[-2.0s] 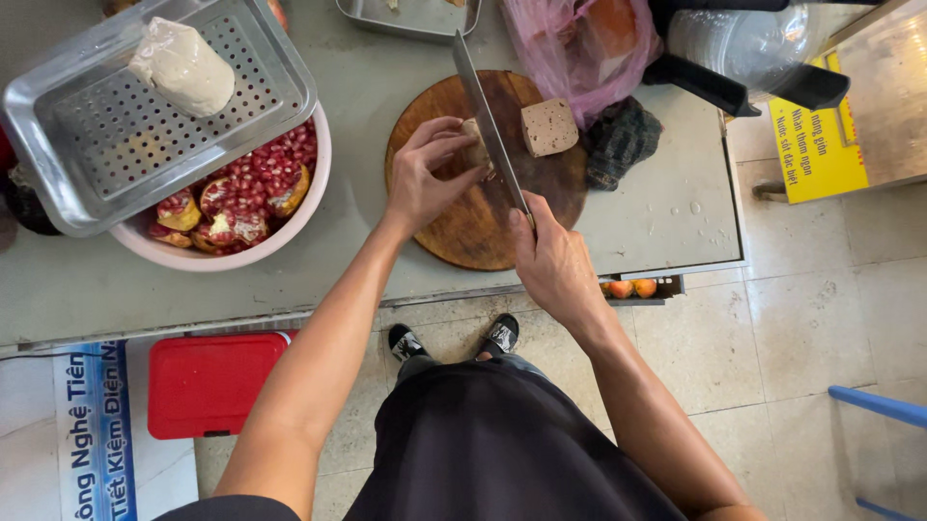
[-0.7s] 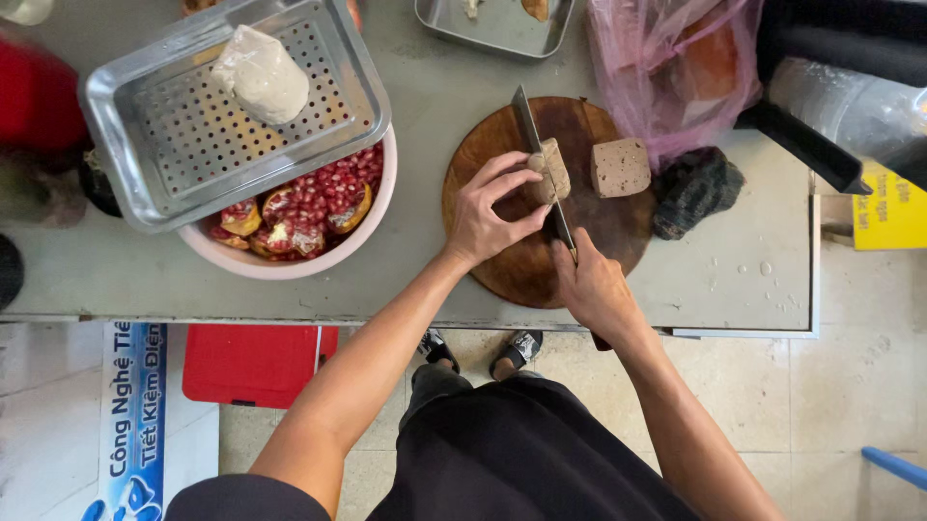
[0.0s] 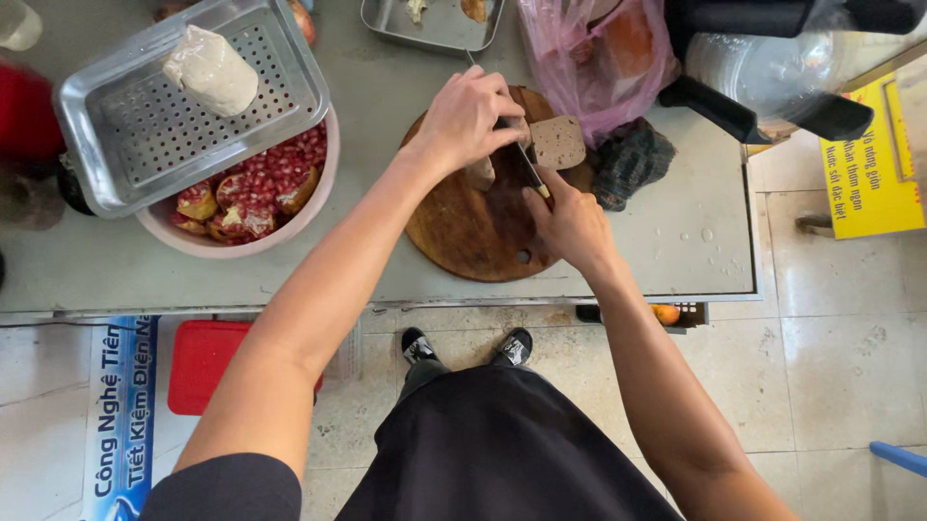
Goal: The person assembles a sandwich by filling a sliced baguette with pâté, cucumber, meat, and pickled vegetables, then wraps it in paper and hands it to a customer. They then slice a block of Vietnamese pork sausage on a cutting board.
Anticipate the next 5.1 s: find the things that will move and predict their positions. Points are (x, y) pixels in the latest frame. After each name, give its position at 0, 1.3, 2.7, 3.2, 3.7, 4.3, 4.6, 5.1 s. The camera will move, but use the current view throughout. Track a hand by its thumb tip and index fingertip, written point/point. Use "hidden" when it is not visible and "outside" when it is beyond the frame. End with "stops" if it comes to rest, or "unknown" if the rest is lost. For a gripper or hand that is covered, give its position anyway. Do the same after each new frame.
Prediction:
kitchen knife: (524, 156) (537, 158) (470, 208) (482, 244) (484, 242) (469, 228) (477, 241) (477, 243)
pork sausage block: (479, 172) (483, 192) (463, 216) (457, 223) (456, 222) (450, 221) stops
thick pork sausage piece: (508, 124) (538, 105) stops
left hand: (517, 137)/(516, 118) (492, 222)/(472, 162) (470, 236)/(466, 207) (466, 233)/(469, 206) (465, 234)/(465, 205) (462, 232)/(460, 204) stops
right hand: (527, 194)/(536, 168) (567, 237)/(557, 214) (505, 276)/(518, 245) (522, 327)/(532, 293) (527, 327)/(536, 294) (510, 304)/(520, 271) (519, 319)/(527, 287) (527, 337)/(534, 304)

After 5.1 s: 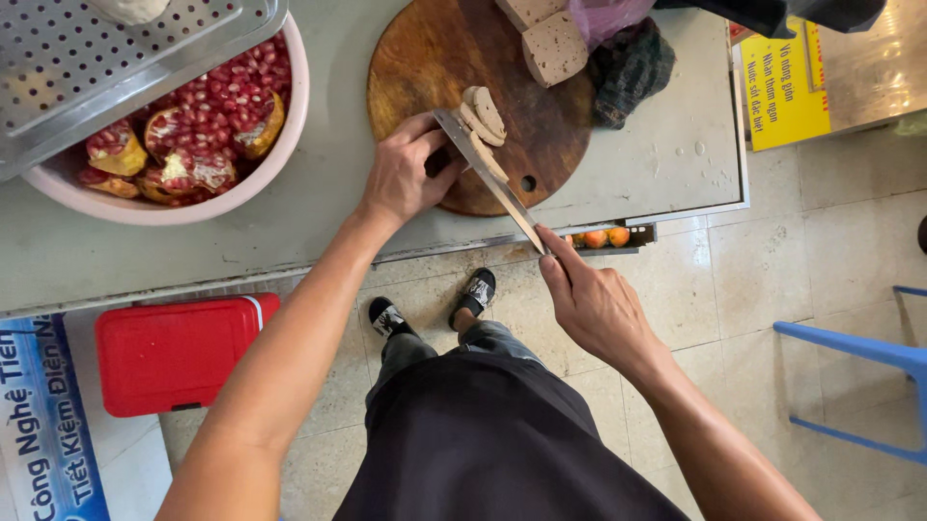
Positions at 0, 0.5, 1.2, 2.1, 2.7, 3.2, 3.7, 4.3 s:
kitchen knife: (485, 174) (479, 164) (479, 174) (475, 168) (473, 174) (457, 142) (470, 167) (478, 186)
right hand: (554, 270)/(551, 235) (540, 250)/(539, 213) (545, 262)/(542, 228) (535, 250)/(532, 214) (537, 260)/(533, 225) (517, 216)/(511, 188) (528, 242)/(522, 210) (541, 262)/(533, 230)

